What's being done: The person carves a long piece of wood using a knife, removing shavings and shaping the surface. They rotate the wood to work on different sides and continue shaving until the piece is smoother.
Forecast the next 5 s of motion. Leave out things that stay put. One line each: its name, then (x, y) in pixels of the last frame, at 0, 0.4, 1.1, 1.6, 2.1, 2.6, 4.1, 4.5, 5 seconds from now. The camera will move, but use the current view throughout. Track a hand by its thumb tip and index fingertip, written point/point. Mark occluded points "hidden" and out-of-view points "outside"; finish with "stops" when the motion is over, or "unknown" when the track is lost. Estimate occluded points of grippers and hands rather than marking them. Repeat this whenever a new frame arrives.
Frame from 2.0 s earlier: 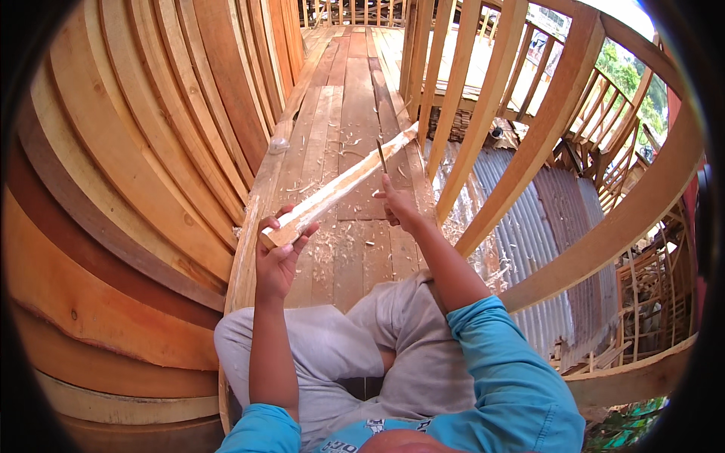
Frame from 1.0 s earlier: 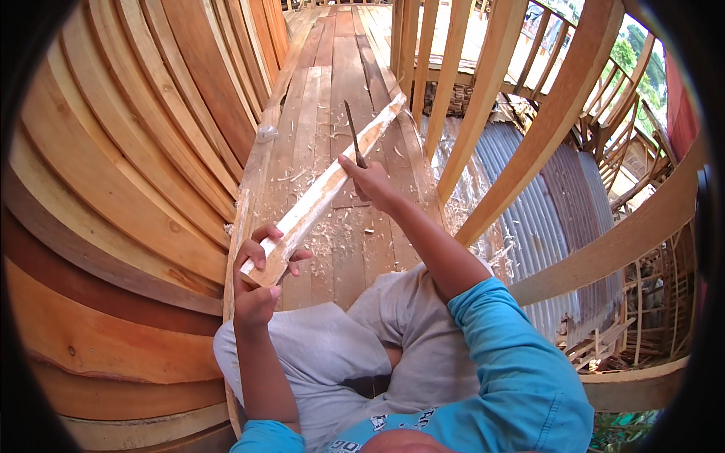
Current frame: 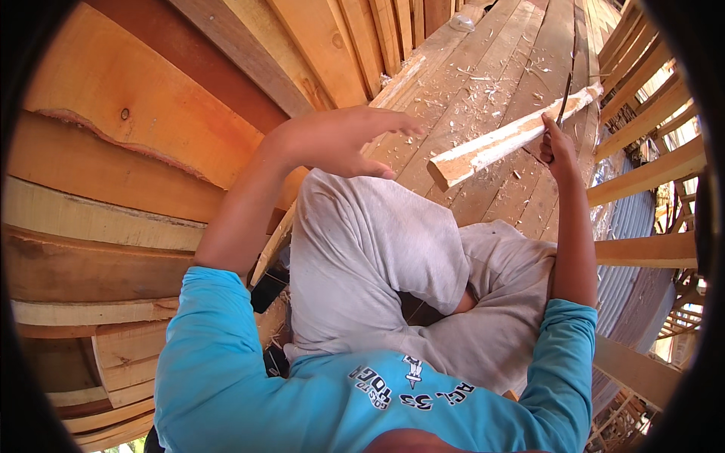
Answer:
long pale wooden stick: (517, 134) (516, 132) (524, 138) (526, 141) (522, 123) (530, 122) (529, 140) (527, 130) (547, 124)
metal carving knife: (563, 105) (559, 103) (560, 113) (559, 117) (582, 107) (544, 113) (564, 131) (561, 118) (531, 117)
left hand: (387, 178)/(419, 135) (324, 215)/(327, 196) (297, 233)/(302, 220) (270, 234)/(299, 119) (514, 149)/(515, 113) (487, 126)/(506, 153) (497, 157)/(506, 182) (483, 137)/(495, 169) (479, 127)/(487, 157)
right hand: (545, 114)/(553, 136) (541, 113)/(549, 134) (542, 121)/(550, 140) (539, 125)/(550, 144) (555, 112)/(558, 128) (543, 128)/(543, 135) (569, 149)/(570, 160) (568, 139)/(557, 159) (536, 134)/(530, 148)

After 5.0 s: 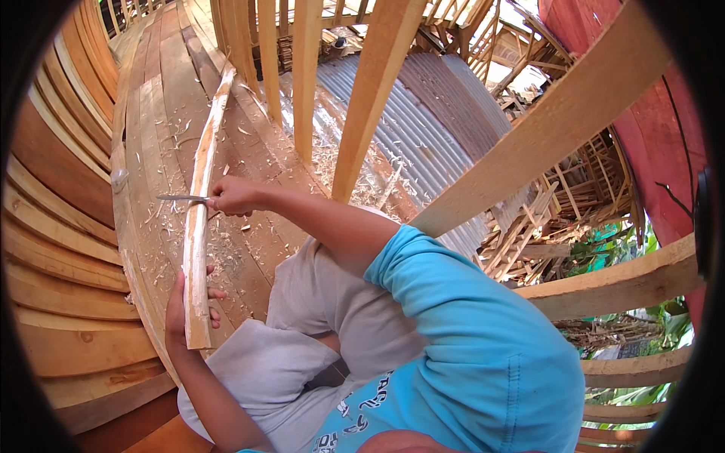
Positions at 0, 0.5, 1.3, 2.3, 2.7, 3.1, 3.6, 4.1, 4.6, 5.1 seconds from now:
long pale wooden stick: (201, 190) (198, 195) (189, 227) (188, 231) (187, 216) (191, 209) (186, 224) (168, 246) (174, 260) (195, 223)
metal carving knife: (193, 198) (197, 193) (207, 236) (205, 211) (201, 196) (199, 183) (194, 213) (203, 176) (215, 141) (202, 157)
left hand: (178, 270)/(208, 268) (168, 277)/(202, 262) (184, 279)/(211, 276) (186, 276)/(212, 274) (183, 262)/(214, 254) (192, 269)/(223, 261) (190, 282)/(217, 281) (165, 308)/(195, 293) (194, 350)/(202, 311) (197, 301)/(216, 274)
right hand: (208, 202)/(220, 212) (190, 210)/(213, 223) (220, 217)/(237, 227) (217, 198)/(235, 204) (213, 182)/(230, 190) (216, 169)/(233, 177) (208, 193)/(225, 200) (261, 148)/(268, 164) (226, 146)/(228, 179) (203, 177)/(223, 187)

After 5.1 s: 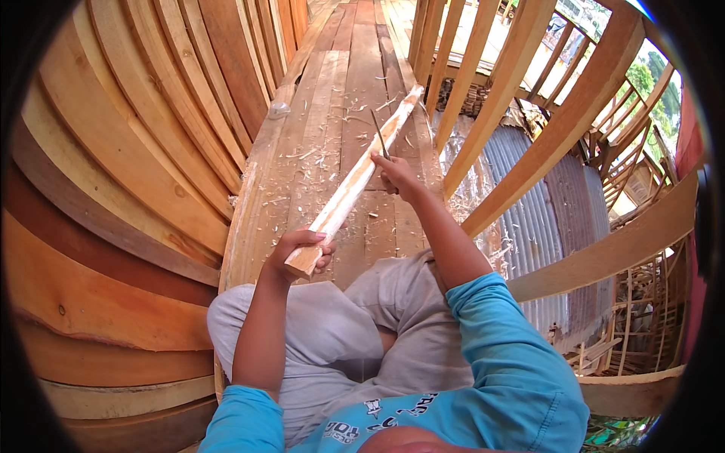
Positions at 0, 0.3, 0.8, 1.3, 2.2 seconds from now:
long pale wooden stick: (358, 179) (357, 174) (330, 158) (324, 162) (320, 165)
metal carving knife: (381, 138) (380, 135) (346, 145) (301, 192) (332, 158)
left hand: (319, 233)/(343, 227) (290, 205)/(327, 201) (237, 216)/(253, 213) (238, 211)/(249, 229) (240, 214)/(248, 234)
right hand: (373, 154)/(382, 171) (374, 152)/(383, 171) (357, 160)/(359, 179) (333, 179)/(343, 199) (356, 162)/(360, 181)

